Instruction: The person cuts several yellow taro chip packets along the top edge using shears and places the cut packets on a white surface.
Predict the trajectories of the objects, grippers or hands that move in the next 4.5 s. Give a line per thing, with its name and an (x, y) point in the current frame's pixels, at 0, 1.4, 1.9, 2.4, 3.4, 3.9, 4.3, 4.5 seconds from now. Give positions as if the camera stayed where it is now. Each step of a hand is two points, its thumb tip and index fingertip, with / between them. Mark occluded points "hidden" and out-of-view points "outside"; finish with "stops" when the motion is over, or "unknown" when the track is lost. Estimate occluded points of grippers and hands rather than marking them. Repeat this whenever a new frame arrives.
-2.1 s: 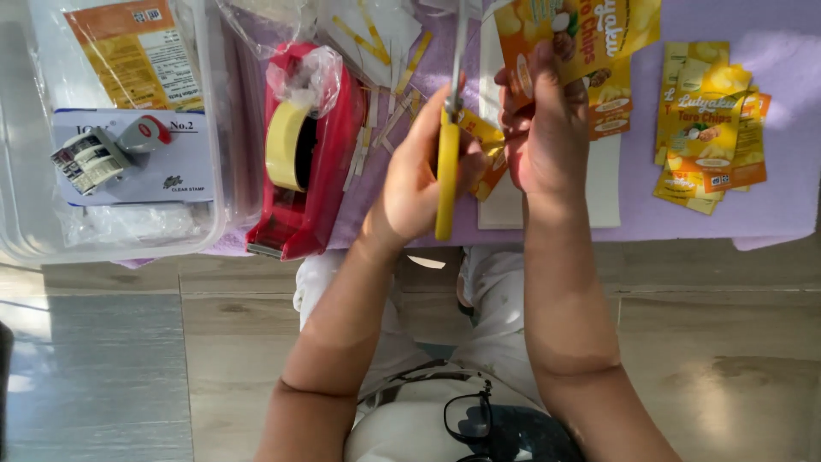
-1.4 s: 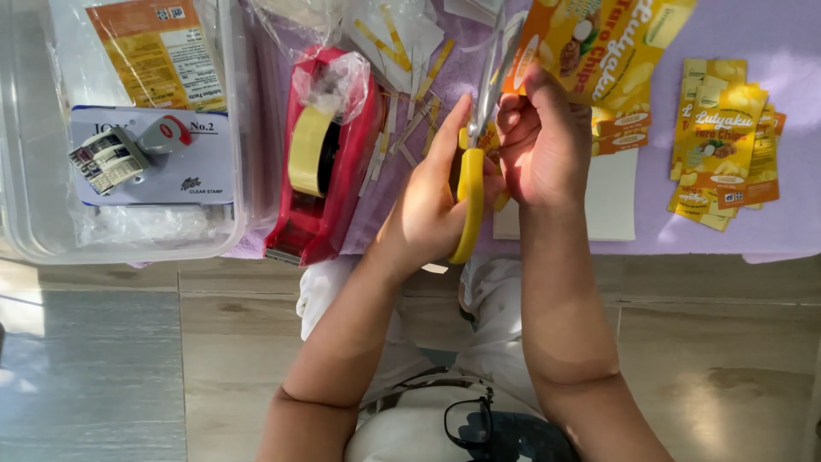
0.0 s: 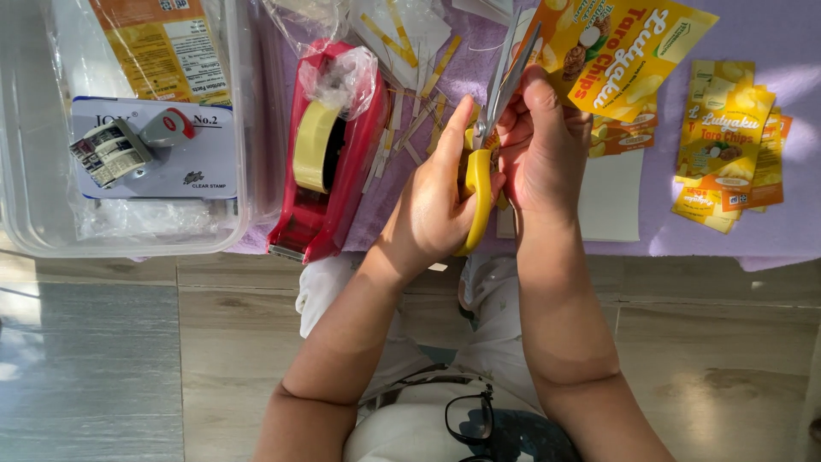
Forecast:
yellow-handled scissors: (482, 139) (482, 137) (471, 133) (472, 133) (443, 117) (411, 105) (417, 102) (443, 106)
yellow taro chips packet: (618, 49) (621, 50) (591, 58) (589, 58) (578, 61) (542, 61) (535, 65) (544, 52)
left hand: (495, 176)/(465, 97) (493, 178)/(475, 108) (491, 172)/(464, 97) (487, 172)/(464, 99) (476, 155)/(466, 93) (458, 140)/(425, 75) (467, 136)/(436, 73) (486, 147)/(452, 74)
right hand: (533, 72)/(522, 94) (536, 71)/(533, 62) (503, 87)/(512, 68) (503, 87)/(506, 72) (498, 90)/(498, 81) (515, 131)/(517, 160) (510, 129)/(524, 132) (513, 103)/(516, 92)

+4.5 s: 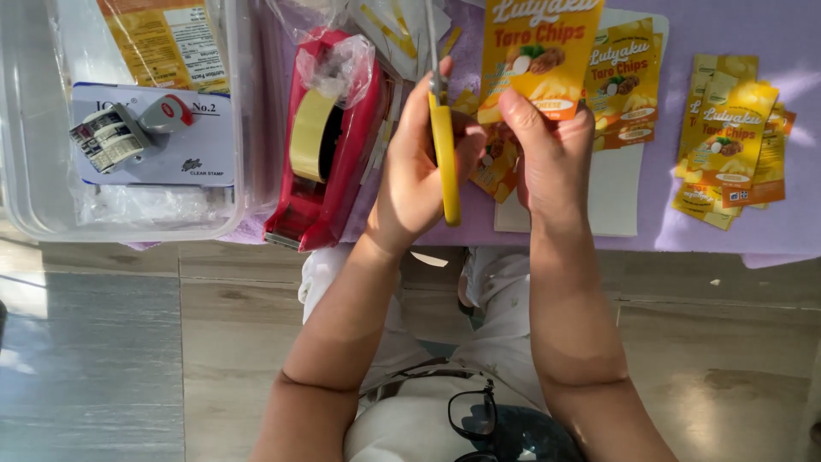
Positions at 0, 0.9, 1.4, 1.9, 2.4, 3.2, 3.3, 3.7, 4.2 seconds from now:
yellow-handled scissors: (437, 98) (481, 132) (480, 133) (480, 131) (480, 133) (469, 127) (469, 127) (468, 124) (447, 113)
yellow taro chips packet: (539, 44) (587, 20) (583, 21) (584, 21) (583, 20) (560, 24) (560, 24) (548, 29) (543, 32)
left hand: (480, 139)/(447, 65) (496, 175)/(466, 95) (495, 175)/(467, 96) (494, 173)/(471, 97) (493, 173)/(474, 100) (488, 164)/(462, 93) (487, 165)/(463, 93) (490, 164)/(458, 90) (486, 154)/(482, 103)
right hand: (507, 95)/(511, 84) (543, 60)/(528, 81) (541, 60)/(528, 75) (542, 56)/(527, 83) (539, 58)/(527, 87) (514, 72)/(506, 86) (514, 71)/(508, 84) (503, 77)/(499, 89) (507, 81)/(501, 84)

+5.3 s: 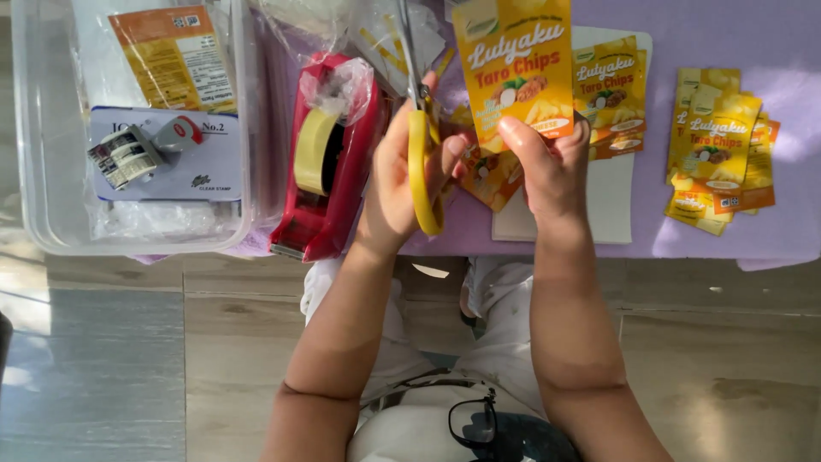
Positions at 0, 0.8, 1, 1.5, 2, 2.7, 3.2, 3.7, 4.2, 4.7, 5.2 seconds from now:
yellow-handled scissors: (419, 103) (426, 100) (451, 113) (488, 144) (481, 142) (480, 141) (481, 141) (480, 141) (480, 142) (481, 142) (470, 135)
yellow taro chips packet: (516, 69) (541, 84) (571, 69) (601, 47) (583, 50) (584, 51) (586, 48) (585, 48) (585, 48) (587, 49) (559, 59)
left hand: (461, 143)/(435, 73) (476, 136)/(441, 70) (490, 156)/(454, 80) (505, 187)/(472, 108) (501, 181)/(465, 107) (500, 178)/(467, 105) (500, 178)/(469, 106) (499, 179)/(471, 109) (499, 179)/(472, 111) (500, 179)/(477, 114) (488, 175)/(458, 105)
right hand: (506, 120)/(509, 108) (493, 136)/(509, 84) (520, 104)/(520, 127) (543, 73)/(525, 103) (524, 80)/(513, 118) (523, 86)/(502, 118) (521, 82)/(500, 118) (520, 81)/(506, 111) (523, 82)/(512, 120) (522, 80)/(508, 107) (495, 97)/(492, 117)

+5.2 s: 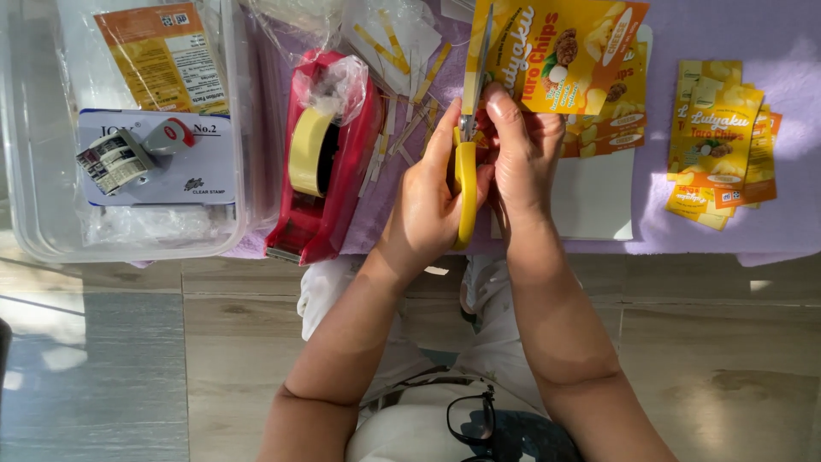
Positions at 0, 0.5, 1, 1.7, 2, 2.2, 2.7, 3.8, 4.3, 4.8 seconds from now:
yellow-handled scissors: (467, 132) (465, 131) (465, 132) (448, 122) (432, 116) (398, 105) (396, 107) (481, 143) stops
yellow taro chips packet: (557, 54) (559, 54) (557, 55) (569, 48) (562, 40) (524, 75) (510, 72) (587, 35) (583, 41) (582, 40)
left hand: (486, 173)/(455, 102) (486, 172)/(456, 102) (486, 172)/(457, 101) (482, 165)/(483, 134) (475, 155)/(455, 99) (445, 140)/(403, 74) (447, 134)/(410, 75) (493, 187)/(465, 107) stops
right hand: (492, 93)/(489, 114) (491, 90)/(487, 113) (492, 94)/(484, 100) (509, 87)/(503, 116) (506, 83)/(503, 89) (493, 124)/(483, 98) (487, 127)/(499, 116) (543, 73)/(536, 73) (535, 71)/(535, 77) (533, 70)/(532, 78)

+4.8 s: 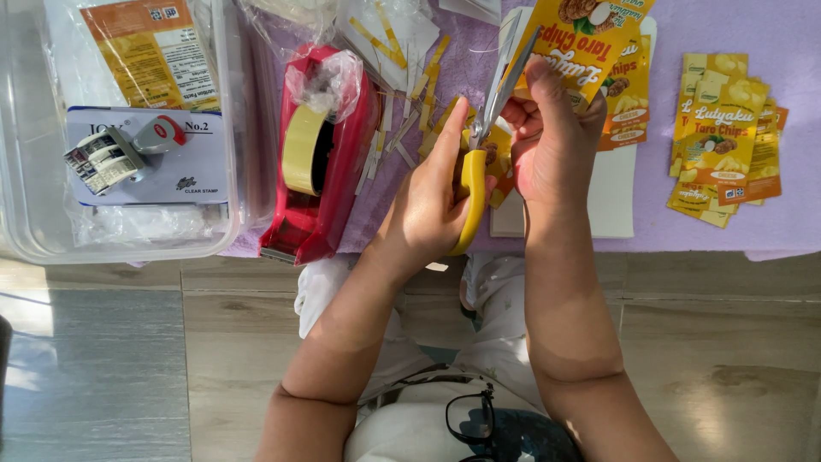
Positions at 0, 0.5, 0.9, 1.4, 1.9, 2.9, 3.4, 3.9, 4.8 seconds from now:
yellow-handled scissors: (476, 139) (475, 138) (476, 139) (467, 135) (465, 134) (459, 127) (447, 123) stops
yellow taro chips packet: (584, 33) (581, 34) (581, 32) (555, 41) (553, 40) (538, 48) (515, 58) stops
left hand: (490, 182)/(462, 99) (489, 180)/(465, 105) (486, 181)/(469, 109) (484, 177)/(461, 102) (483, 176)/(462, 104) (477, 172)/(454, 99) (469, 169)/(442, 100) (469, 163)/(444, 85) (476, 166)/(455, 102)
right hand: (533, 65)/(532, 73) (534, 67)/(536, 61) (534, 67)/(538, 60) (511, 78)/(509, 65) (509, 78)/(513, 69) (489, 91)/(487, 80) (460, 104)/(477, 89) (467, 103)/(488, 81) (461, 100)/(480, 86)

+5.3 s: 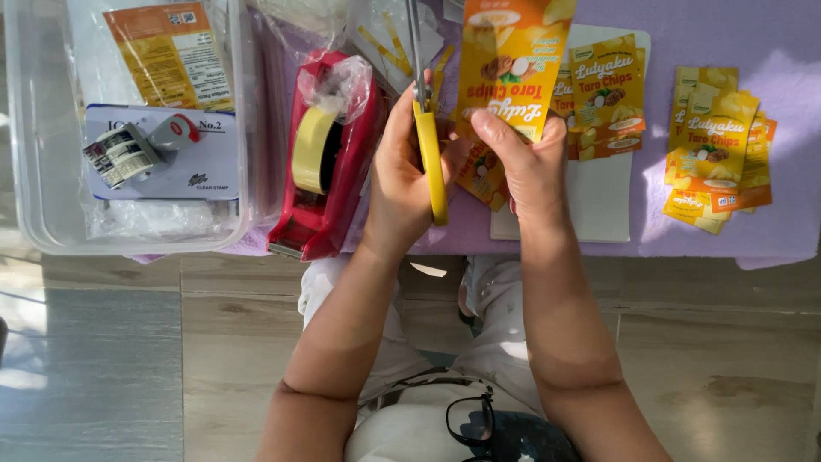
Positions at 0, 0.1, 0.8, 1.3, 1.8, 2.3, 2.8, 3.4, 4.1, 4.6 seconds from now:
yellow-handled scissors: (422, 100) (415, 99) (480, 147) (482, 146) (483, 146) (485, 147) (485, 148) (483, 145) (443, 114) (442, 108)
yellow taro chips packet: (514, 71) (511, 82) (581, 84) (565, 98) (563, 98) (564, 99) (565, 99) (552, 107) (576, 108) (631, 77)
left hand: (462, 141)/(428, 78) (453, 141)/(422, 76) (482, 180)/(472, 115) (473, 182)/(465, 110) (469, 188)/(467, 112) (468, 190)/(470, 115) (474, 186)/(476, 120) (479, 184)/(477, 120) (470, 157)/(456, 102) (471, 150)/(450, 97)
right hand: (478, 116)/(480, 109) (478, 132)/(476, 114) (571, 67)/(583, 68) (555, 79)/(568, 61) (552, 80)/(570, 56) (553, 78)/(570, 55) (553, 75)/(571, 53) (534, 83)/(556, 60) (605, 71)/(608, 40) (647, 97)/(665, 74)

